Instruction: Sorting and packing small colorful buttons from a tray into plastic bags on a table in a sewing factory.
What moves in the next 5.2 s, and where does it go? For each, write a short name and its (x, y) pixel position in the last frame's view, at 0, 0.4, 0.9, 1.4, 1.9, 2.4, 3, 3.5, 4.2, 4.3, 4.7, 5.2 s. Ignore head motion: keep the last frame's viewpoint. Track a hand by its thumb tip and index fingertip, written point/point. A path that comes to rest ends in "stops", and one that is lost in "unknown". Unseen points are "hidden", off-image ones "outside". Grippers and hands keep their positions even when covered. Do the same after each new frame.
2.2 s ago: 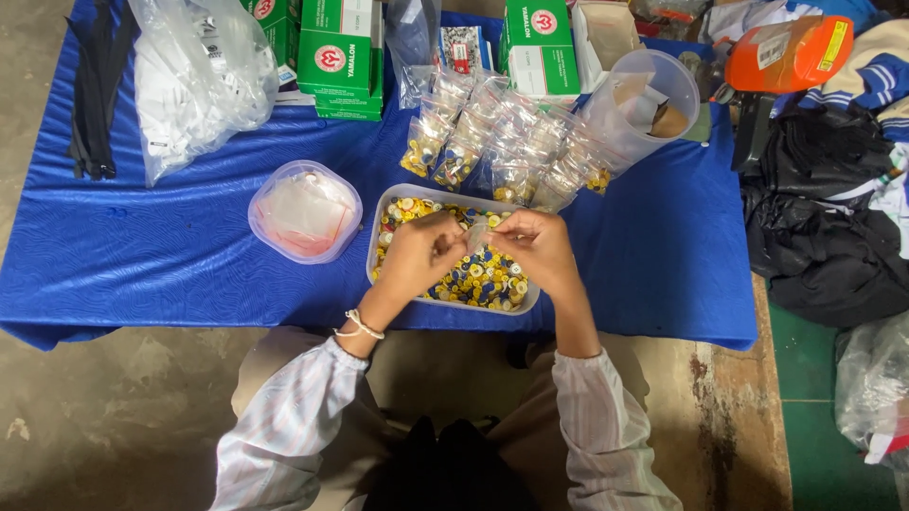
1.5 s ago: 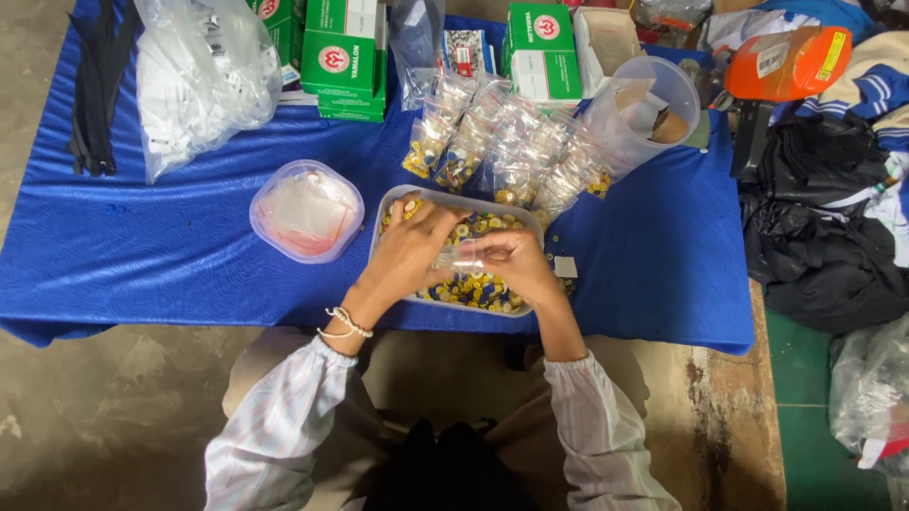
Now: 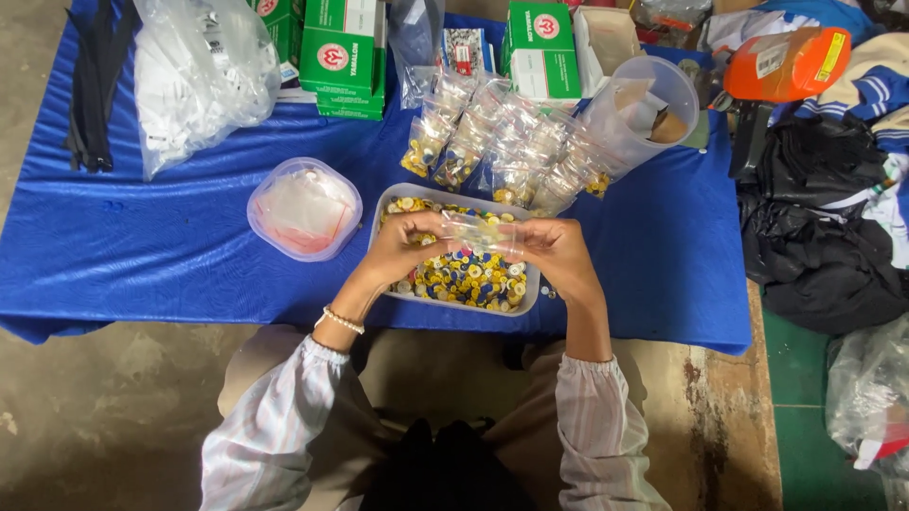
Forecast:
small clear zip bag: (479, 236) (481, 234) (459, 239) (436, 228) (455, 239) (464, 241) (429, 206) (443, 220) (464, 244) (464, 238) (435, 213) (461, 244)
left hand: (463, 247)/(460, 234) (481, 269)/(481, 216) (469, 246)/(463, 228) (446, 246)/(442, 214) (466, 253)/(455, 227) (477, 254)/(466, 227) (455, 223)/(436, 189) (461, 234)/(450, 206) (473, 254)/(463, 234) (470, 249)/(461, 229) (454, 226)/(441, 195) (466, 259)/(458, 235)
right hand: (492, 250)/(497, 227) (482, 246)/(494, 231) (484, 244)/(480, 228) (439, 289)/(445, 268) (483, 237)/(482, 221) (485, 227)/(478, 207) (413, 287)/(419, 249) (464, 270)/(461, 263) (486, 235)/(471, 218) (503, 228)/(486, 212) (441, 287)/(447, 265) (491, 240)/(487, 225)

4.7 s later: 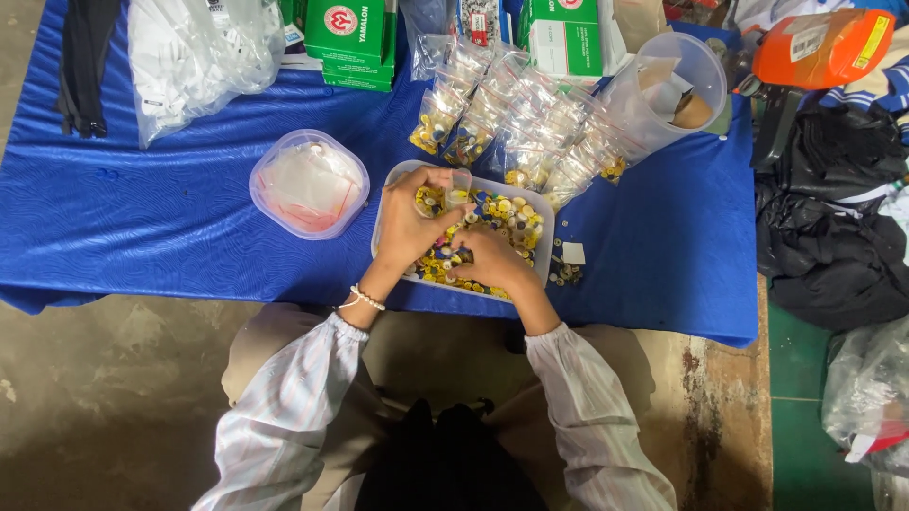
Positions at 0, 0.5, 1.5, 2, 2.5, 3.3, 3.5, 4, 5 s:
small clear zip bag: (447, 194) (472, 228) (473, 227) (580, 269) (722, 218) (618, 163) stops
small clear zip bag: hidden hidden hidden hidden hidden hidden hidden (297, 174) (487, 215)
left hand: (465, 208)/(453, 175) (475, 243)/(468, 217) (486, 243)/(476, 213) (476, 222)/(486, 213) (465, 195)/(472, 202) (359, 151)/(373, 132) (297, 160)/(288, 150) (280, 165)/(273, 163) (485, 236)/(482, 238)
right hand: (448, 270)/(454, 248) (503, 224)/(499, 208) (486, 219)/(480, 201) (606, 220)/(599, 221) (716, 203)/(708, 210) (625, 151)/(632, 143) (639, 150)/(652, 146) (571, 233)/(573, 225) (485, 223)/(490, 227)

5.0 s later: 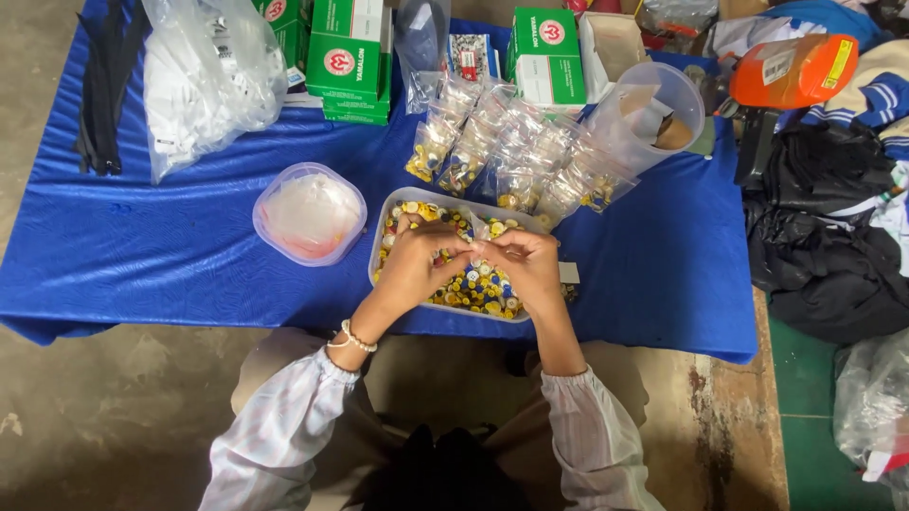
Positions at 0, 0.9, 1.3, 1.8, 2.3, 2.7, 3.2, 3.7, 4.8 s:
small clear zip bag: (476, 236) (469, 232) (471, 229) (475, 229) (473, 235) (428, 213) (438, 224) (455, 245) (435, 219)
handful of colorful buttons: hidden hidden hidden hidden hidden hidden (488, 260) (491, 227) hidden
left hand: (474, 255)/(472, 258) (458, 236)/(452, 247) (479, 252)/(474, 256) (432, 250)/(432, 218) (467, 235)/(458, 237) (433, 218)/(429, 200) (439, 233)/(437, 214) (466, 251)/(460, 233) (461, 237)/(441, 207)
right hand: (475, 244)/(480, 247) (485, 238)/(478, 233) (483, 240)/(479, 228) (495, 236)/(510, 227) (483, 242)/(482, 227) (454, 279)/(482, 278) (475, 273)/(469, 259) (471, 229)/(471, 210) (434, 289)/(432, 272)

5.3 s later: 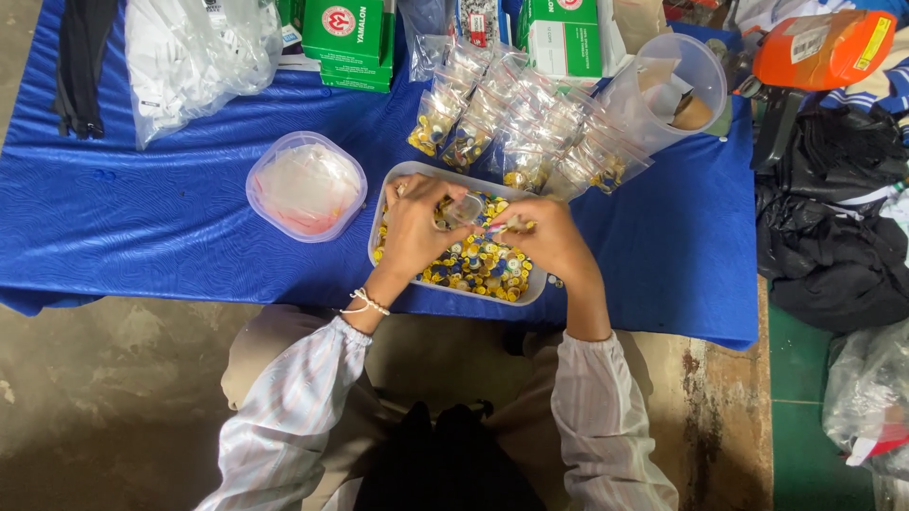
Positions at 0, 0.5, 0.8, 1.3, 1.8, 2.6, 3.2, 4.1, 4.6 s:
small clear zip bag: (460, 212) (464, 222) (461, 219) (451, 206) (460, 213) (470, 224) (436, 189) (462, 219) (466, 210)
left hand: (470, 225)/(463, 197) (475, 235)/(464, 210) (475, 237)/(470, 204) (475, 219)/(462, 179) (468, 230)/(465, 200) (483, 238)/(473, 211) (472, 205)/(449, 165) (476, 231)/(467, 204) (473, 229)/(466, 175)
right hand: (497, 236)/(488, 218) (484, 220)/(482, 197) (489, 216)/(484, 182) (446, 273)/(455, 247) (489, 251)/(482, 239) (495, 211)/(486, 194) (451, 264)/(446, 252) (480, 208)/(477, 192) (481, 209)/(485, 188)

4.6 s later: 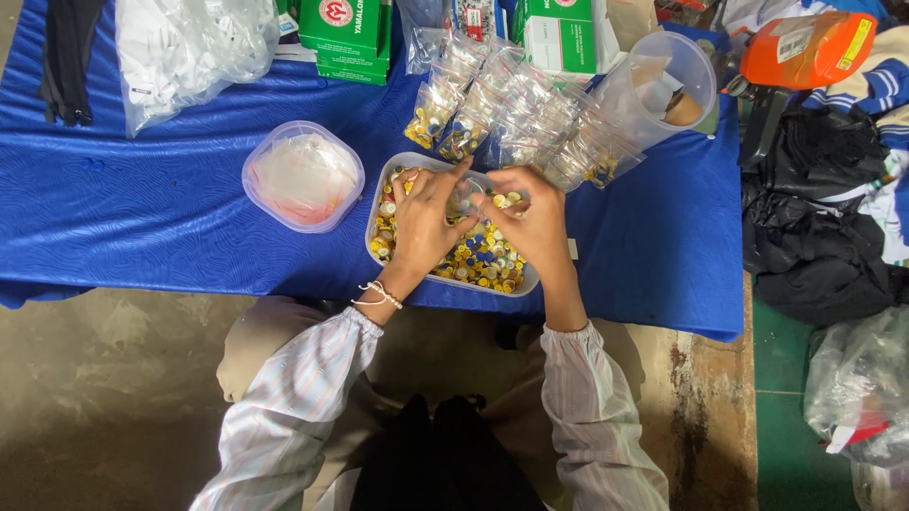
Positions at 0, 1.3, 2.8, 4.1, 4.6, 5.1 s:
small clear zip bag: (467, 199) (611, 171) stops
small clear zip bag: hidden hidden (476, 199) (482, 195) (488, 213) (483, 202)
left hand: (473, 218)/(467, 164) (251, 121)/(260, 116) (477, 211)/(474, 215) (466, 202)/(461, 206) (488, 221)/(479, 221) (450, 218)/(452, 176)
right hand: (482, 197)/(486, 176) (619, 170)/(620, 164) (463, 212)/(474, 213) (502, 206)/(498, 209) (482, 216)/(474, 206) (497, 216)/(507, 199)

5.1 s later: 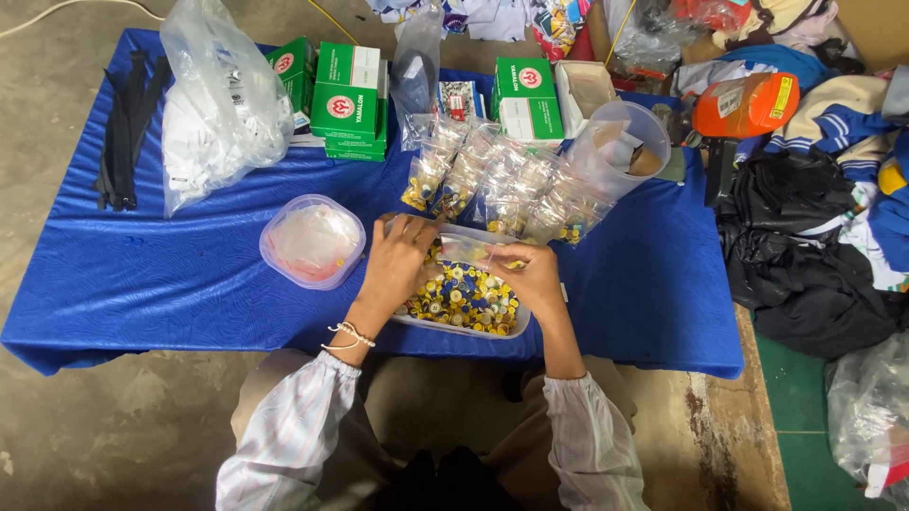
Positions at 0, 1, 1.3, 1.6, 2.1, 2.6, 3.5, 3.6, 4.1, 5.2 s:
small clear zip bag: (466, 251) (414, 230) (420, 237) (442, 256) (454, 263) (439, 246) (461, 267) (459, 269) (459, 266) (442, 250)
handful of colorful buttons: hidden hidden hidden hidden hidden (484, 285) (491, 261) (486, 258) hidden hidden
left hand: (439, 268)/(437, 231) (437, 242)/(415, 214) (434, 252)/(424, 219) (450, 275)/(446, 245) (465, 275)/(454, 256) (463, 255)/(453, 225) (471, 275)/(470, 251) (471, 276)/(470, 253) (468, 273)/(468, 247) (454, 256)/(447, 231)
right hand: (478, 262)/(486, 247) (408, 306)/(404, 267) (435, 297)/(428, 290) (478, 277)/(474, 268) (474, 256)/(461, 239) (475, 289)/(482, 283) (479, 271)/(472, 250) (474, 267)/(475, 244) (468, 268)/(469, 258) (465, 285)/(465, 275)

